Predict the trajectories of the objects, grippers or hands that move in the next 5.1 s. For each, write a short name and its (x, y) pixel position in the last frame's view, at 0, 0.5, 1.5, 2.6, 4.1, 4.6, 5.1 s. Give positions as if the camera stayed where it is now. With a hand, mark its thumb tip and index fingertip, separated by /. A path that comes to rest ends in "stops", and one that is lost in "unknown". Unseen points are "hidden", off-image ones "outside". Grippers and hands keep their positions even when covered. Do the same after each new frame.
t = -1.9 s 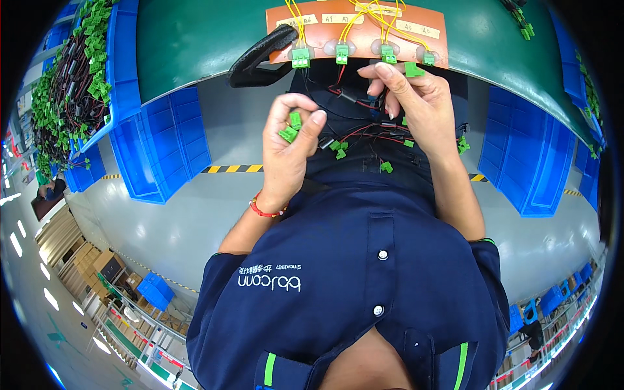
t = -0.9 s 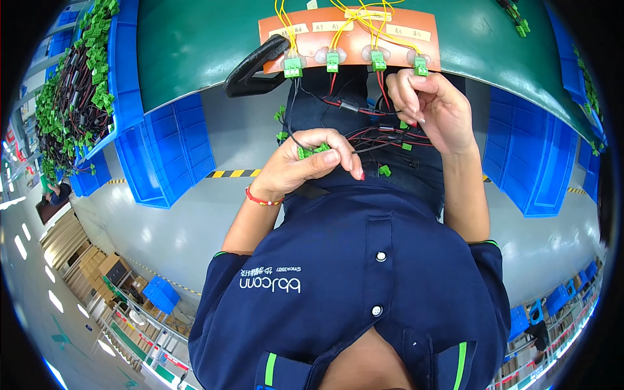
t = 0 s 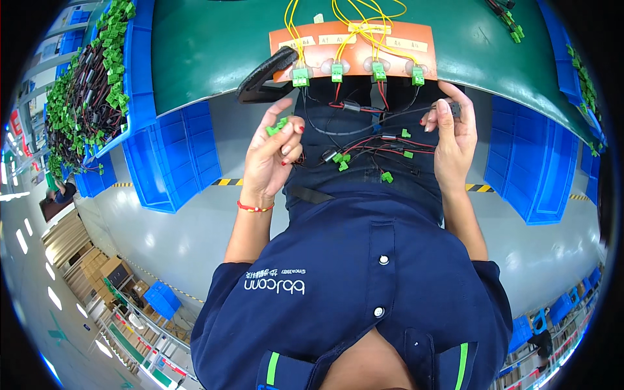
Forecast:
bunch of wire harnesses with green connectors: (278, 127) (266, 112) (217, 132) (284, 140) (201, 142) (151, 169) (180, 173)
red and black wire harness with green connectors: (351, 106) (352, 108) (289, 171) hidden hidden hidden hidden
left hand: (289, 125)/(292, 101) (279, 98)/(301, 88) (219, 134)/(241, 152) (297, 142)/(290, 160) (220, 143)/(216, 118) (151, 169)/(164, 157) (189, 176)/(211, 162)
right hand: (441, 103)/(439, 84) (444, 108)/(438, 86) (365, 169)/(354, 152) (387, 158)/(390, 157) (367, 147)/(365, 147) (369, 135)/(360, 135) (349, 157)/(345, 142)

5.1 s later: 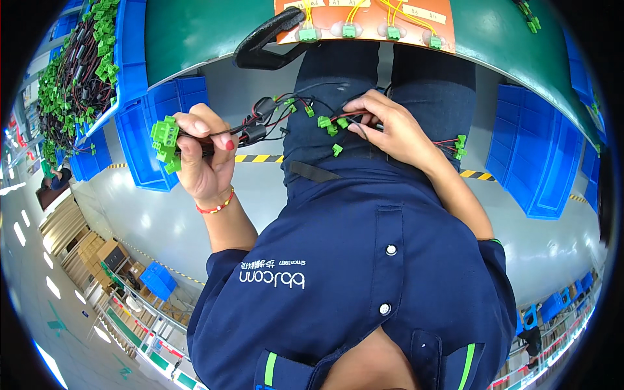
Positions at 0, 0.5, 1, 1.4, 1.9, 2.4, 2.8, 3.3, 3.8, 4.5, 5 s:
bunch of wire harnesses with green connectors: (167, 142) (189, 131) (180, 121) (212, 97) (281, 75) (317, 83) (306, 88) (300, 90) (298, 95) (278, 72) (293, 82)
red and black wire harness with green connectors: hidden hidden hidden hidden (374, 115) (358, 87) (348, 89) (340, 97) (345, 79) (337, 93) (344, 89)
left hand: (177, 146)/(203, 128) (205, 133)/(233, 116) (191, 121)/(218, 102) (228, 88)/(252, 84) (299, 68)/(327, 72) (347, 80)/(362, 89) (335, 88)/(350, 101) (320, 97)/(334, 103) (319, 77)/(318, 70) (300, 59)/(325, 59) (320, 84)/(325, 64)
right hand: (355, 130)/(350, 115) (345, 131)/(352, 115) (352, 120)/(348, 103) (368, 104)/(356, 88) (366, 124)/(370, 116) (365, 94)/(349, 76) (358, 88)/(334, 74) (345, 102)/(322, 91) (354, 61)/(345, 61) (372, 58)/(360, 71) (366, 96)/(347, 112)

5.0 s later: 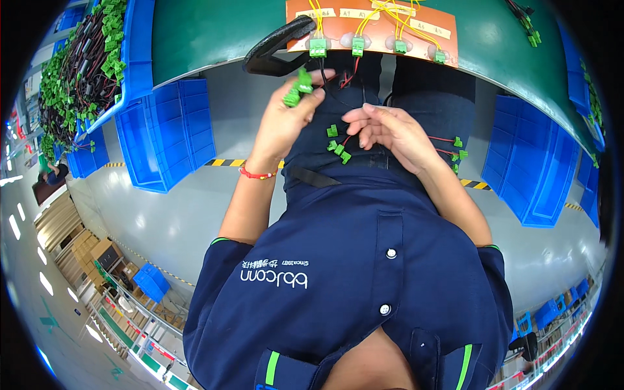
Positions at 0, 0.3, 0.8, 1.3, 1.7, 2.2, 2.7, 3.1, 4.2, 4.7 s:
bunch of wire harnesses with green connectors: (298, 89) (312, 119) (330, 134) (324, 145) (324, 140) (306, 117) (290, 107) (283, 115) (267, 110) (285, 88)
red and black wire harness with green connectors: (348, 97) (358, 119) (368, 133) (350, 156) (352, 147) (355, 128) (352, 127) (360, 101) (368, 106) (366, 98)
left hand: (325, 92)/(330, 73) (344, 131)/(354, 114) (363, 146)/(372, 126) (348, 162)/(367, 156) (352, 152)/(364, 149) (334, 121)/(345, 109) (316, 106)/(328, 100) (309, 106)/(322, 97) (293, 92)/(299, 79) (304, 67)/(327, 57)
right hand: (369, 105)/(349, 120) (383, 93)/(355, 99) (413, 111)/(389, 128) (408, 125)/(378, 132) (429, 96)/(395, 94) (406, 80)/(378, 85) (410, 65)/(374, 65) (416, 95)/(408, 88) (442, 79)/(430, 77) (490, 86)/(442, 87)

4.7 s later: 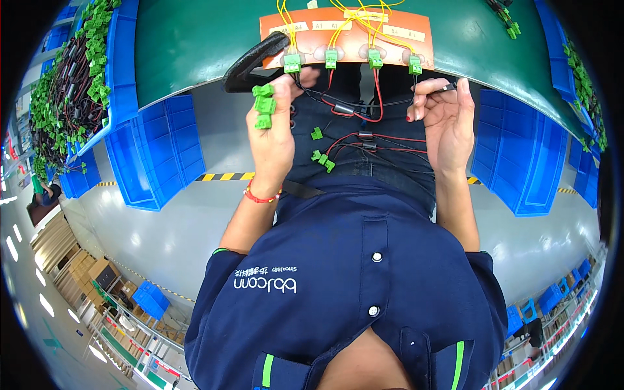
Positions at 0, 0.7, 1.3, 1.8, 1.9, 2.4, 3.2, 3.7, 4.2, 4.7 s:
bunch of wire harnesses with green connectors: (264, 105) (285, 86) (265, 142) (189, 192) (217, 228) (141, 228) (270, 102) (267, 92) (267, 113) (278, 131)
red and black wire harness with green connectors: (343, 108) (340, 130) (330, 153) (278, 174) (295, 194) (205, 180) hidden hidden hidden hidden
red and black wire harness with green connectors: (366, 136) (366, 136) (362, 137) (360, 138) (358, 140) (357, 119) (338, 112) (327, 116) (332, 114) (354, 128)
left hand: (280, 83)/(303, 71) (319, 67)/(343, 76) (291, 140)/(304, 154) (208, 216)/(236, 227) (233, 259)/(251, 256) (168, 210)/(166, 206) (298, 89)/(318, 79) (290, 75)/(314, 79) (291, 102)/(302, 98) (299, 128)/(307, 128)
right hand: (468, 84)/(420, 90) (460, 85)/(433, 106) (410, 85)/(385, 100) (355, 137)/(354, 131) (353, 141)/(357, 136) (356, 123)/(352, 118) (355, 111)/(349, 102) (339, 81)/(317, 98) (337, 75)/(317, 87) (362, 145)/(356, 129)

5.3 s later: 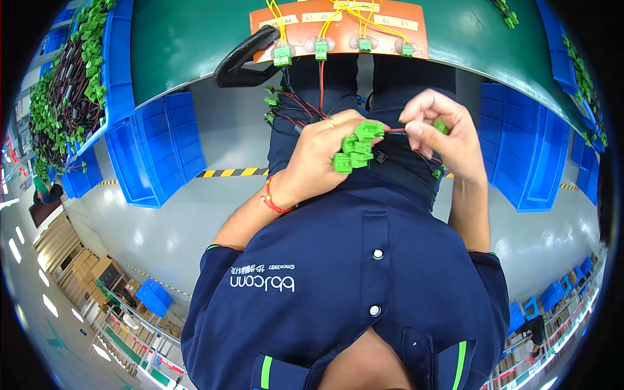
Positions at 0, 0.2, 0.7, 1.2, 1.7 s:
bunch of wire harnesses with green connectors: (357, 146) (348, 138) (332, 145) (344, 156) (333, 144)
red and black wire harness with green connectors: (387, 132) (375, 127) (361, 125) (346, 98) (336, 109)
left hand: (368, 142)/(378, 131) (368, 137)/(371, 126) (354, 132)/(362, 124) (320, 160)/(349, 137) (328, 149)/(342, 130)
right hand: (410, 126)/(403, 117) (415, 98)/(403, 89) (376, 70)/(355, 79) (390, 77)/(373, 76) (403, 76)/(372, 88)

